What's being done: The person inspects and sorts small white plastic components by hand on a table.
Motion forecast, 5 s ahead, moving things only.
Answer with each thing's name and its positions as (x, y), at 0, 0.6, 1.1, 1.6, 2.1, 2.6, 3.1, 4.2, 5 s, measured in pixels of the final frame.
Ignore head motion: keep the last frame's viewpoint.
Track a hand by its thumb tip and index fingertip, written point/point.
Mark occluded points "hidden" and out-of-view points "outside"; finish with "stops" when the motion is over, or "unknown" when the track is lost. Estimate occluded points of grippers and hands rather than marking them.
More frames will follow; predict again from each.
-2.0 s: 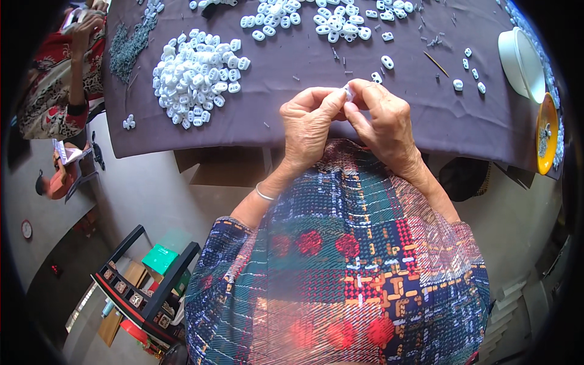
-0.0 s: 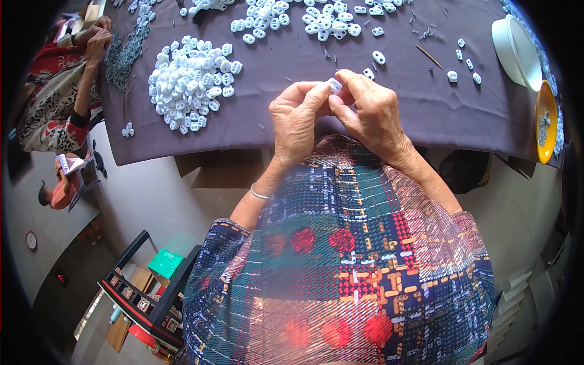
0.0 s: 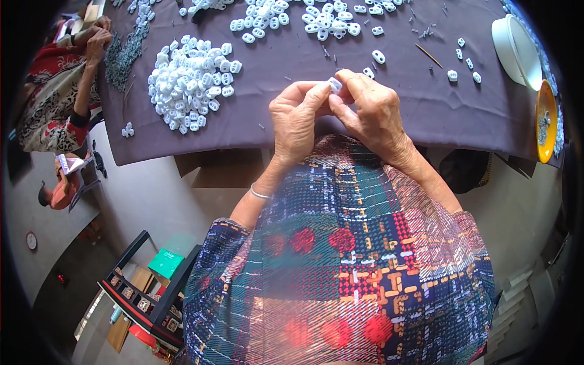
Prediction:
white oval cord-lock housing: (334, 86) (332, 91) (339, 91) (341, 92) (339, 87) (336, 87) (338, 89) (322, 80) (320, 74)
white plastic cord-lock plunger: (338, 84) (340, 87) (342, 89) (345, 91) (353, 82) (364, 80) hidden hidden (370, 74)
small metal coil spring: hidden hidden hidden hidden hidden hidden hidden (364, 82) (352, 104)
left hand: (322, 85)/(328, 86) (322, 88)/(329, 88) (332, 86)/(337, 89) (337, 89)/(339, 89) (330, 85)/(336, 84) (327, 85)/(333, 84) (332, 87)/(336, 85) (323, 82)/(318, 78) (345, 107)/(345, 106)
right hand: (335, 95)/(338, 76) (332, 100)/(340, 94) (345, 88)/(342, 84) (351, 87)/(348, 90) (362, 81)/(356, 84) (366, 84)/(369, 77) (349, 90)/(346, 84) (372, 81)/(369, 80) (370, 98)/(370, 92)

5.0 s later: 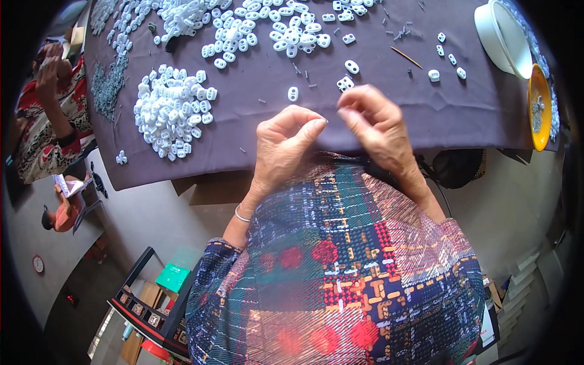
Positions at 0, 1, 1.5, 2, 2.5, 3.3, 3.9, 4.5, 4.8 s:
white plastic cord-lock plunger: (343, 87) (333, 96) (313, 116) (314, 119) (316, 113) (314, 108) (317, 106) (328, 99) (334, 96)
small metal coil spring: (327, 120) (305, 107) (309, 118) (310, 116) (310, 114) hidden hidden (321, 101) (325, 98)
left hand: (319, 125)/(320, 123) (298, 111)/(301, 109) (303, 124)/(303, 121) (307, 124)/(303, 120) (306, 120)/(309, 113) (308, 111)/(308, 108) (310, 112)/(309, 105) (287, 100)/(275, 92) (304, 98)/(296, 91)
right hand: (344, 112)/(344, 106) (338, 98)/(336, 91) (319, 119)/(316, 112) (320, 119)/(315, 118) (322, 113)/(318, 114) (318, 107)/(316, 110) (321, 105)/(320, 109) (331, 99)/(329, 101) (337, 96)/(335, 97)

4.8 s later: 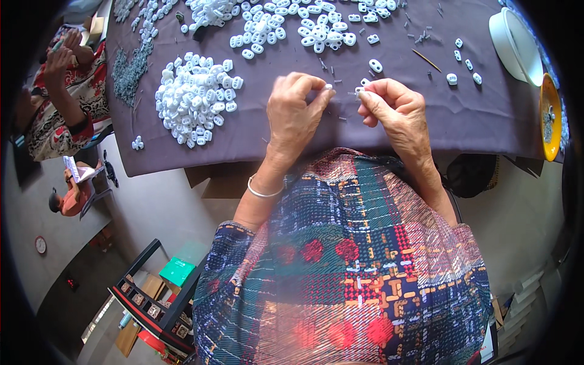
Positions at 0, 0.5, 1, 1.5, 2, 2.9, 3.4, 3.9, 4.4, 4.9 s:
white oval cord-lock housing: (328, 89) (335, 109) (334, 115) (340, 117) (338, 118) (334, 112) (334, 111) (333, 107) (331, 99) (334, 102)
white plastic cord-lock plunger: (360, 91) (357, 104) (352, 110) (348, 112) (345, 112) (340, 108) (341, 109) (339, 105) stops
small metal coil spring: (351, 93) (349, 109) (344, 115) hidden hidden hidden hidden hidden hidden hidden
left hand: (329, 93)/(322, 86) (324, 109)/(332, 105) (327, 115)/(332, 110) (330, 118)/(335, 114) (332, 117)/(335, 114) (328, 110)/(332, 107) (332, 112)/(333, 107) (329, 107)/(333, 103) (323, 99)/(325, 95) (325, 101)/(329, 101)
right hand: (362, 92)/(360, 93) (360, 106)/(358, 107) (355, 111)/(354, 113) (353, 113)/(351, 114) (349, 111)/(347, 115) (344, 106)/(340, 107) (346, 107)/(342, 108) (343, 104)/(339, 105) (336, 106)/(335, 90) (339, 110)/(339, 94)

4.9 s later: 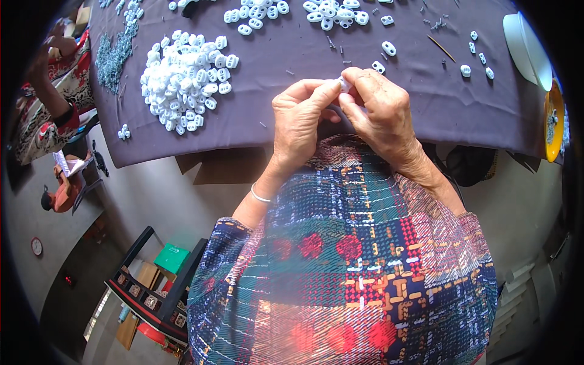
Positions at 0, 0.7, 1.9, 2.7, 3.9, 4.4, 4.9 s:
white oval cord-lock housing: (343, 85) (341, 85) (333, 78) (336, 83) stops
white plastic cord-lock plunger: (346, 84) (344, 84) (336, 77) (340, 79) (340, 77) (339, 78) hidden
left hand: (332, 83)/(336, 83) (331, 84)/(336, 85) (319, 76)/(326, 77) (326, 81)/(333, 79) stops
right hand: (346, 94)/(348, 77) (344, 95)/(347, 82) (334, 87)/(336, 69) (345, 77)/(340, 78) (338, 89)/(347, 82) (337, 90)/(344, 80) (340, 92)/(340, 78)

